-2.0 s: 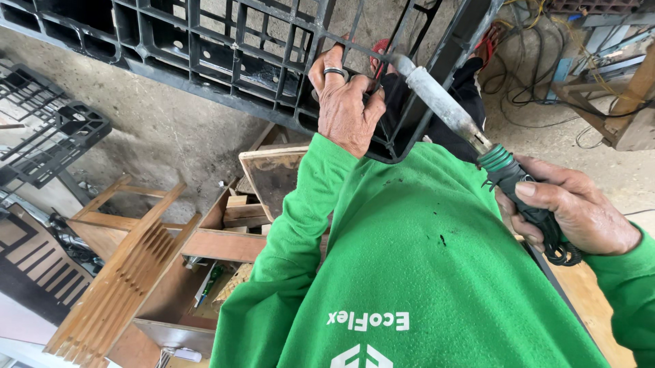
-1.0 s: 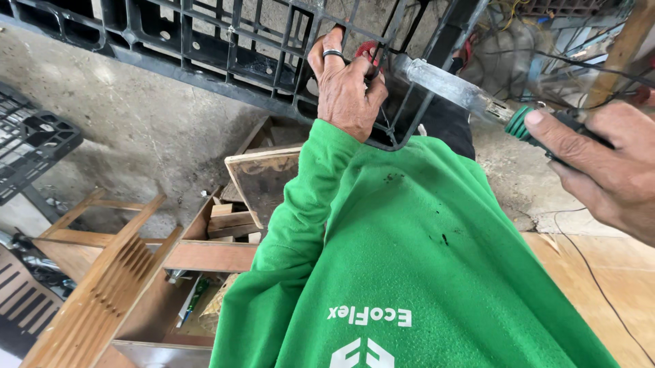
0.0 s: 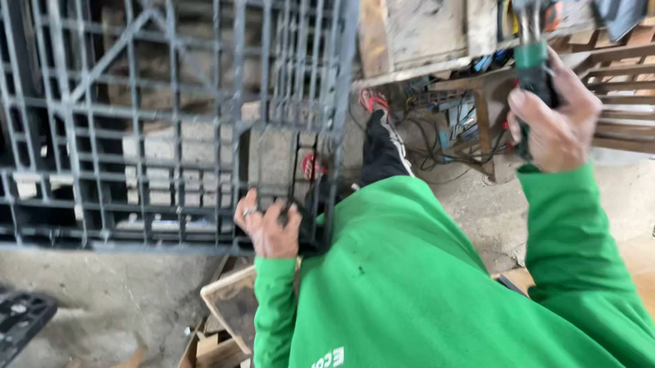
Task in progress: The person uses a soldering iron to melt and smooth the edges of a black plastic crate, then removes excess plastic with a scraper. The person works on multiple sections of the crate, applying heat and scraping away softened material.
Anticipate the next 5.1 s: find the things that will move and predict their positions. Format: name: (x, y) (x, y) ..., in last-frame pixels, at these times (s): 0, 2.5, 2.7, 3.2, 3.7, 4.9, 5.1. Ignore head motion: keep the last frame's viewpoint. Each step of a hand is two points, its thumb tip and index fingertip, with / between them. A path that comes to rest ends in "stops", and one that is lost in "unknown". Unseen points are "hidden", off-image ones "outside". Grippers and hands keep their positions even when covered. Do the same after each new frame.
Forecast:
black plastic lattice crate: (159, 102) (303, 83) (295, 107) (269, 150) (248, 149) (249, 140) (223, 149)
small crumpled grey rag: hidden outside (311, 176) (279, 208) hidden hidden hidden
left hand: (293, 211)/(282, 205) (294, 213)/(285, 213) (295, 215)/(285, 215) (302, 218)/(286, 216) (298, 219)/(287, 216) (297, 223)/(275, 223) (297, 226)/(271, 228)
right hand: (519, 100)/(536, 51) (372, 8)/(352, 5) (331, 147)/(312, 151) (302, 212)/(282, 217) (298, 210)/(291, 209) (298, 201)/(296, 197) (305, 201)/(296, 197)

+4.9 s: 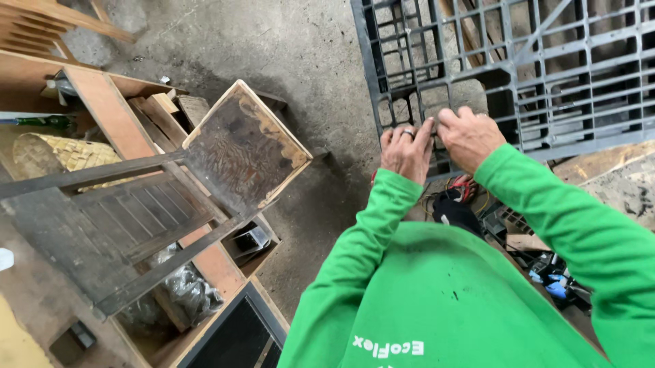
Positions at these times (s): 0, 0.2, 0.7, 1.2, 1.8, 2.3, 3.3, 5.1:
black plastic lattice crate: (532, 66) (513, 43) (489, 24) outside outside (459, 21) (594, 39) (549, 65)
small crumpled grey rag: hidden hidden hidden hidden hidden (470, 150) outside hidden
left hand: (430, 141)/(430, 118) (432, 142)/(428, 116) (400, 40)/(390, 30) outside outside (369, 31)/(378, 35) (507, 142)/(502, 142) outside
right hand: (446, 136)/(447, 133) (446, 143)/(448, 133) (447, 141)/(440, 128) (447, 154)/(443, 148) (444, 147)/(442, 141) (475, 169)/(484, 156) outside unknown

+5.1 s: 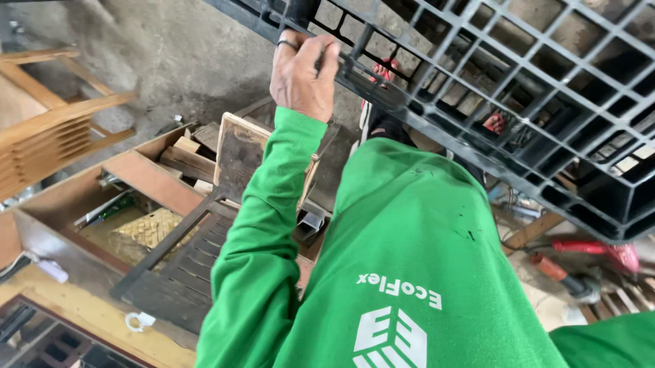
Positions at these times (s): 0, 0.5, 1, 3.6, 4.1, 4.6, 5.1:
green-handled soldering iron: hidden (448, 191) (392, 166) (331, 142) (310, 135) (315, 136) (308, 135)
black plastic lattice crate: (501, 66) (439, 60) (389, 54) hidden hidden outside outside
small crumpled grey rag: hidden hidden (340, 14) hidden hidden hidden outside

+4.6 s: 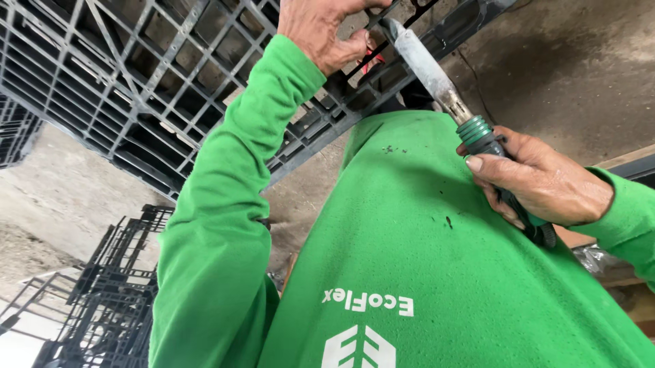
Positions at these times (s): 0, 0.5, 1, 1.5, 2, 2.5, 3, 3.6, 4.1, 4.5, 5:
green-handled soldering iron: (472, 128) (463, 139) (457, 146) (444, 145) (445, 142) (448, 145) (447, 142) (446, 137) (444, 135) (445, 134) (464, 143)
black plastic lattice crate: (174, 61) (178, 5) outside outside outside outside outside outside outside outside (160, 16)
right hand: (474, 166)/(478, 169) (462, 172)/(467, 175) (468, 171)/(440, 171) (456, 168)/(424, 171) (455, 167)/(427, 171) (459, 170)/(429, 174) (460, 164)/(427, 172) (457, 162)/(427, 172) (458, 158)/(425, 171) (462, 157)/(429, 172) (457, 173)/(475, 137)

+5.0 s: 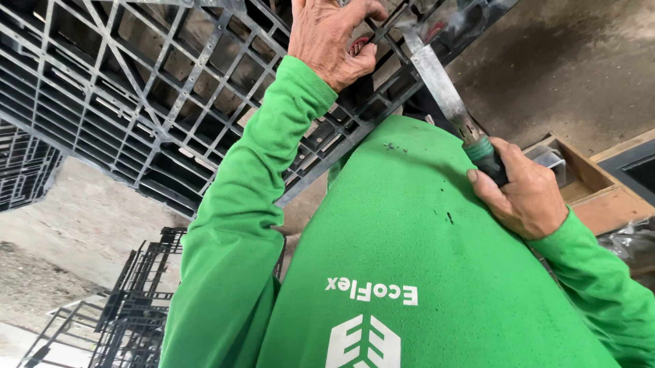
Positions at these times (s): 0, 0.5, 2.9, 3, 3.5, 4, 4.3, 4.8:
green-handled soldering iron: (477, 147) (483, 135) (549, 82) (533, 81) (518, 93) (470, 137) (455, 147) (448, 147)
black plastic lattice crate: (184, 61) (188, 75) (238, 121) (231, 116) (202, 105) (182, 74) (184, 50) (179, 45)
left hand: (366, 46)/(377, 15) (366, 47)/(366, 14) (350, 44)/(348, 20) (350, 43)/(349, 20) (348, 43)/(345, 7) (330, 29)/outside (328, 29)/outside (331, 27)/outside
right hand: (473, 177)/(487, 140) (477, 165)/(492, 125) (578, 123)/(583, 61) (563, 122)/(567, 50) (550, 145)/(558, 75) (490, 165)/(469, 151) (476, 163)/(440, 160) (469, 165)/(437, 160)

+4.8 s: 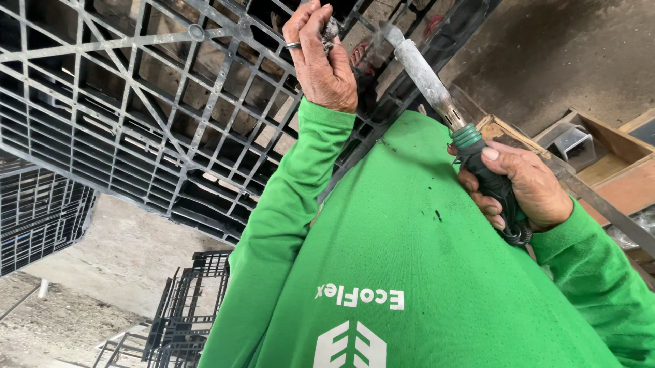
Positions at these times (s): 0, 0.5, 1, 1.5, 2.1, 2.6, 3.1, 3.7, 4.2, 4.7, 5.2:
green-handled soldering iron: (465, 135) (461, 138) (461, 138) (467, 140) (490, 118) (545, 85) (521, 59) (521, 52) (547, 59) (526, 70) (534, 51)
black plastic lattice crate: (194, 76) (196, 74) (196, 76) (195, 74) (196, 80) (196, 104) (212, 110) (220, 119) stops
small crumpled grey rag: (330, 33) (331, 33) (332, 35) (332, 33) (334, 34) (338, 32) (342, 31) (349, 29) stops
left hand: (332, 36)/(326, 10) (333, 38)/(329, 13) (334, 38)/(331, 12) (333, 38)/(330, 12) (337, 40)/(333, 12) (343, 41)/(341, 15) (342, 41)/(324, 12) (349, 37)/(334, 9) stops
right hand: (489, 150)/(455, 149) (484, 155)/(453, 151) (485, 154)/(456, 151) (493, 153)/(456, 151) (493, 169)/(511, 111) (567, 127)/(553, 71) (567, 96)/(533, 43) (574, 91)/(536, 44) (578, 109)/(551, 74) (567, 113)/(535, 68) (583, 96)/(540, 58)

